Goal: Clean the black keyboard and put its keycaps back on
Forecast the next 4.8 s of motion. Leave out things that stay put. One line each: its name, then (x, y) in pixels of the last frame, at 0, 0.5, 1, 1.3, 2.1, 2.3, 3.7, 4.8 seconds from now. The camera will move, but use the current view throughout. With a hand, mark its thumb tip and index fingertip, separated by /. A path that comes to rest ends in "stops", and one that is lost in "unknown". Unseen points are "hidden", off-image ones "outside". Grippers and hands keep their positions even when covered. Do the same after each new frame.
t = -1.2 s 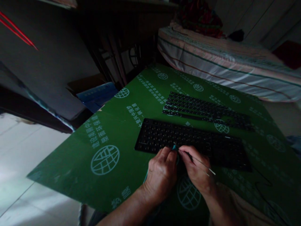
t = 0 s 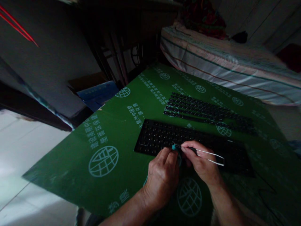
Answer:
wire keycap puller: (197, 152) (190, 147) (190, 147) (182, 146) (184, 146) (176, 145) (174, 144) (187, 147)
blue patterned cloth: (173, 168) (169, 168) (169, 167) (163, 166) (163, 167) (157, 166) (154, 168) (164, 171)
left hand: (173, 159)/(179, 160) (167, 159)/(173, 157) (166, 159)/(174, 157) (160, 155)/(167, 155) (160, 159)/(168, 157) (154, 157)/(161, 152) (149, 155)/(156, 151) (161, 159)/(168, 155)
right hand: (183, 148)/(180, 150) (177, 145)/(174, 148) (177, 145)/(174, 149) (169, 145)/(166, 147) (169, 145)/(166, 148) (163, 145)/(161, 147) (159, 144)/(157, 147) (174, 146)/(171, 149)

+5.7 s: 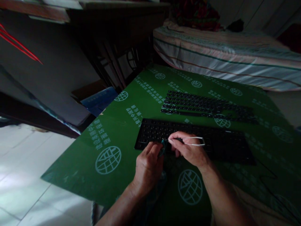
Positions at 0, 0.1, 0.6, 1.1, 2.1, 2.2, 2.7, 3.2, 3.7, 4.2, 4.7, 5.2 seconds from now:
wire keycap puller: (183, 140) (185, 140) (182, 141) (181, 140) (170, 138) stops
blue patterned cloth: (161, 164) (162, 165) (162, 165) (162, 165) (154, 165) (154, 166) (154, 166) (154, 168) (153, 177) (153, 178) (152, 176) (152, 175)
left hand: (158, 152)/(164, 148) (158, 152)/(164, 148) (157, 152)/(165, 149) (159, 153)/(166, 148) (151, 152)/(157, 148) (151, 153)/(157, 149) (149, 152)/(155, 149) (151, 152)/(157, 150) (155, 151)/(155, 147) (153, 152)/(154, 147) (150, 153)/(154, 147) (149, 151)/(153, 147)
right hand: (170, 141)/(168, 143) (171, 140)/(169, 142) (168, 141)/(166, 142) (168, 139)/(166, 142) (158, 139)/(157, 142) (158, 140)/(156, 142) (156, 139)/(155, 142) (157, 139)/(157, 142) (155, 139)/(154, 142) stops

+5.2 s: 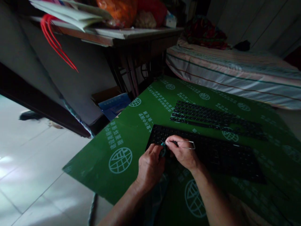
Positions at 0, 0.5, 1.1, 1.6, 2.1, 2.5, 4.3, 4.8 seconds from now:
wire keycap puller: (178, 144) (186, 146) (225, 185) (243, 187) (245, 175) (238, 167) hidden (253, 178)
blue patterned cloth: (161, 178) (168, 179) (191, 187) (208, 183) (213, 178) (211, 175) hidden (218, 180)
left hand: (159, 155)/(163, 151) (167, 158)/(172, 154) (194, 183)/(204, 182) (211, 180)/(223, 179) (217, 173)/(227, 171) (212, 172)/(222, 166) unknown
right hand: (166, 142)/(165, 145) (174, 144)/(172, 148) (211, 175)/(206, 173) (230, 179)/(225, 173) (231, 167)/(226, 165) (224, 162)/(218, 163) unknown

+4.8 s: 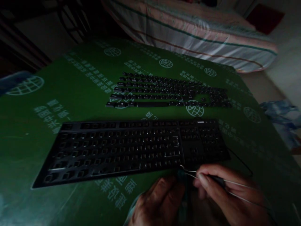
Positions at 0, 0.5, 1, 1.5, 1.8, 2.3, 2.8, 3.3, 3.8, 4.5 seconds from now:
wire keycap puller: (217, 181) (215, 172) (216, 169) (210, 172) (210, 173) (209, 174) (210, 175) (205, 175) (200, 176) (193, 182)
blue patterned cloth: (176, 191) (172, 203) stops
left hand: (175, 202)/(190, 187) (174, 205)/(184, 191) (172, 207)/(185, 197) (173, 208)/(186, 196) (173, 207)/(186, 195) (173, 208)/(186, 196) (173, 208)/(186, 197) (175, 208)/(187, 195) (176, 211)/(188, 188) (178, 209)/(186, 191)
right hand: (200, 174)/(194, 180) (197, 165)/(195, 165) (201, 163)/(197, 160) (193, 166)/(191, 163) (193, 166)/(191, 163) (193, 167)/(190, 165) (193, 166)/(190, 166) (188, 166)/(186, 166) (185, 173)/(180, 168) (177, 176)/(173, 172)

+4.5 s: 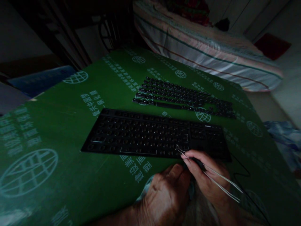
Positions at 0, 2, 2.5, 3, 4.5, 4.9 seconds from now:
wire keycap puller: (201, 165) hidden (192, 157) (201, 157) (205, 165) (203, 164)

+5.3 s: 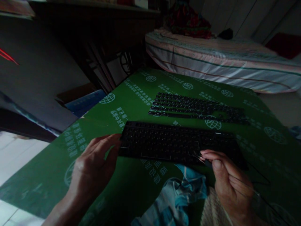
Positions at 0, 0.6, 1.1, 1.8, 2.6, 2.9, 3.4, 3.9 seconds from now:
wire keycap puller: (212, 166) (222, 166) (206, 144) (201, 150) (202, 147) (203, 148) (203, 151) (202, 150)
left hand: (118, 146)/(121, 141) (183, 195)/(187, 191) (182, 192)/(185, 190) (184, 192)/(186, 191) (181, 189)/(187, 181) (180, 189)/(187, 182) (184, 192)/(188, 185) (184, 191)/(189, 185)
right hand: (215, 164)/(205, 158) (239, 166)/(213, 153) (195, 145)/(193, 143) (191, 151)/(190, 150) (194, 148)/(192, 147) (197, 150)/(194, 149) (196, 153)/(193, 151) (194, 148)/(189, 149)

